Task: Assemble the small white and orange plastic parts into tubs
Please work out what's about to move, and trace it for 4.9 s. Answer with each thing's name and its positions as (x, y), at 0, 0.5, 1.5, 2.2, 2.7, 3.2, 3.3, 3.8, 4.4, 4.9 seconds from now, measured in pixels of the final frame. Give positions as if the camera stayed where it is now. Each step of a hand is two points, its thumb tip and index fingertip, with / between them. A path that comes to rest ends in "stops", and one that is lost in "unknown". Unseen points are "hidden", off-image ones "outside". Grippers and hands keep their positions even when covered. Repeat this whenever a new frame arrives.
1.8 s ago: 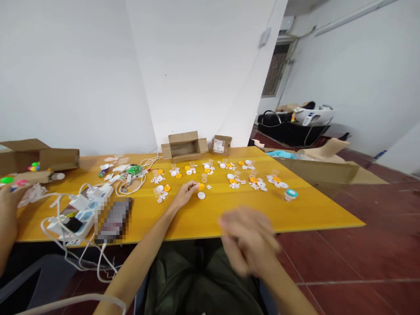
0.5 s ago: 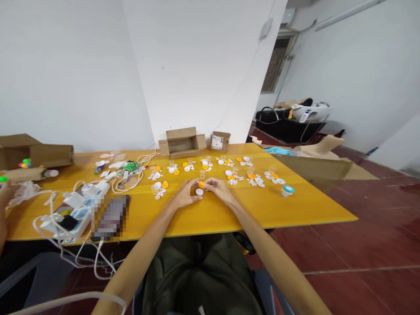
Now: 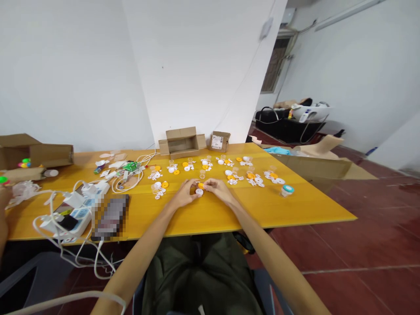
right hand: (201, 187)/(203, 188) (201, 187)/(203, 188) (200, 188)/(201, 189) (197, 193)/(198, 195) (197, 194)/(196, 196) (198, 192)/(193, 192) (198, 193)/(192, 192) (197, 192)/(192, 190) (198, 192)/(193, 191) (202, 192)/(195, 192)

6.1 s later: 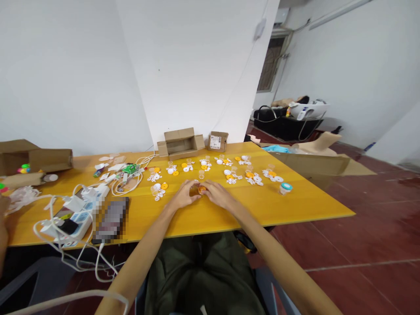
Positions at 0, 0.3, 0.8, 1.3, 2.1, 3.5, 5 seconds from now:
orange plastic cap: (202, 189) (207, 188) (215, 184) (208, 179) (204, 180) (204, 180) hidden
left hand: (200, 196)/(201, 185) (189, 188)/(194, 182) (190, 188)/(194, 181) (192, 190)/(197, 186) (190, 191)/(195, 184) (190, 182)/(188, 181) (194, 182)/(192, 180)
right hand: (203, 191)/(196, 189) (207, 189)/(203, 189) (214, 186)/(211, 185) (207, 181)/(203, 179) (207, 182)/(203, 183) (195, 186)/(187, 185) (195, 183)/(189, 186)

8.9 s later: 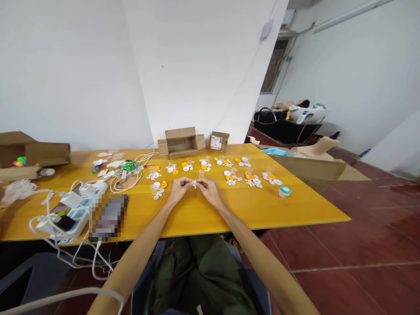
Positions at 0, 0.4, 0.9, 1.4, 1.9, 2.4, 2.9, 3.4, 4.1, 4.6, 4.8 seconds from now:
small white plastic disc: (194, 183) (194, 183) (194, 184) (194, 183) (189, 179) (186, 177) (186, 178) (188, 178) (189, 180) stops
left hand: (195, 184)/(193, 184) (195, 184)/(194, 184) (195, 184)/(193, 184) (196, 184)/(193, 184) (192, 180)/(187, 180) (189, 177)/(184, 178) (190, 179)/(185, 178) (190, 181)/(188, 178) (192, 183)/(190, 179) (193, 184)/(191, 181) (194, 185)/(193, 182)
right hand: (193, 183)/(190, 186) (193, 183)/(191, 187) (193, 183)/(192, 186) (194, 183)/(192, 185) (203, 178)/(198, 179) (202, 184)/(204, 187) (200, 186)/(199, 187) (195, 189)/(194, 190) (195, 190)/(190, 189) (196, 189)/(191, 188) (199, 186)/(190, 184)

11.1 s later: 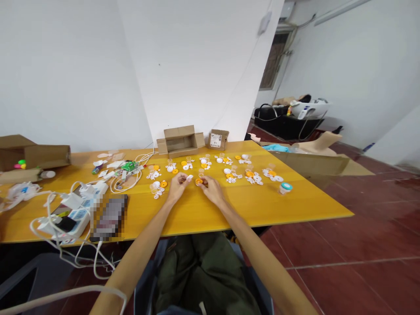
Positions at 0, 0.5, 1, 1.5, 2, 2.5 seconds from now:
small white plastic disc: (190, 178) (194, 180) (198, 179) (197, 182) stops
left hand: (193, 179)/(187, 180) (195, 182)/(192, 183) (196, 189)/(195, 180) (198, 190)/(197, 181) (198, 190)/(198, 184) (198, 190)/(198, 186)

